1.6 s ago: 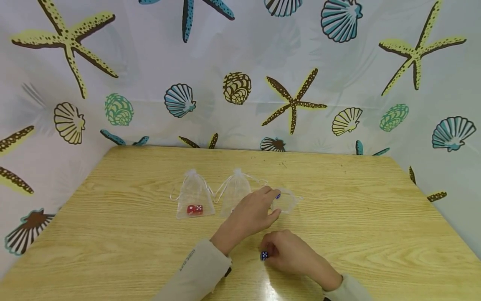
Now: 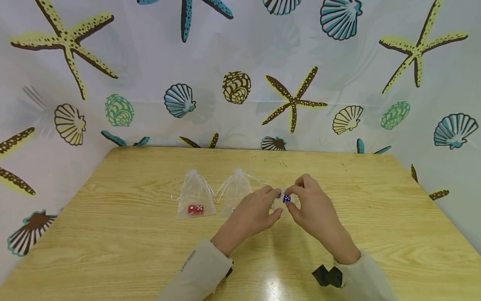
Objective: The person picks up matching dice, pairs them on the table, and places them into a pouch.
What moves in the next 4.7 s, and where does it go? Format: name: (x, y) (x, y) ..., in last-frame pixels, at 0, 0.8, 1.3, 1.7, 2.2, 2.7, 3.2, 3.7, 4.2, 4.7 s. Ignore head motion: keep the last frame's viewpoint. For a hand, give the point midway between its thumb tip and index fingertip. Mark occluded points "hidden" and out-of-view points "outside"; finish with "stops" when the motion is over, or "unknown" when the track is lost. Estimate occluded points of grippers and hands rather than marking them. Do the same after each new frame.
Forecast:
blue die: (287, 199) (293, 202) (279, 194) (277, 194) (277, 195) (278, 196) (280, 197) (279, 197) (282, 202) (285, 210)
sheer white drawstring pouch: (282, 201) (284, 201) (284, 199) (284, 198) (283, 198) (282, 196) (284, 194) (282, 191) (282, 192) (282, 195)
blue die: (279, 196) (279, 196) (277, 195) (276, 195) (275, 194) (275, 195) (276, 196) (274, 197) (276, 199) (279, 209)
left hand: (266, 196) (265, 195) (264, 194) (264, 194) (263, 193) (260, 188) (258, 185) (250, 179) (241, 176) (233, 172)
right hand: (270, 195) (275, 198) (275, 195) (275, 192) (277, 191) (280, 190) (286, 185) (289, 182) (296, 182) (305, 178)

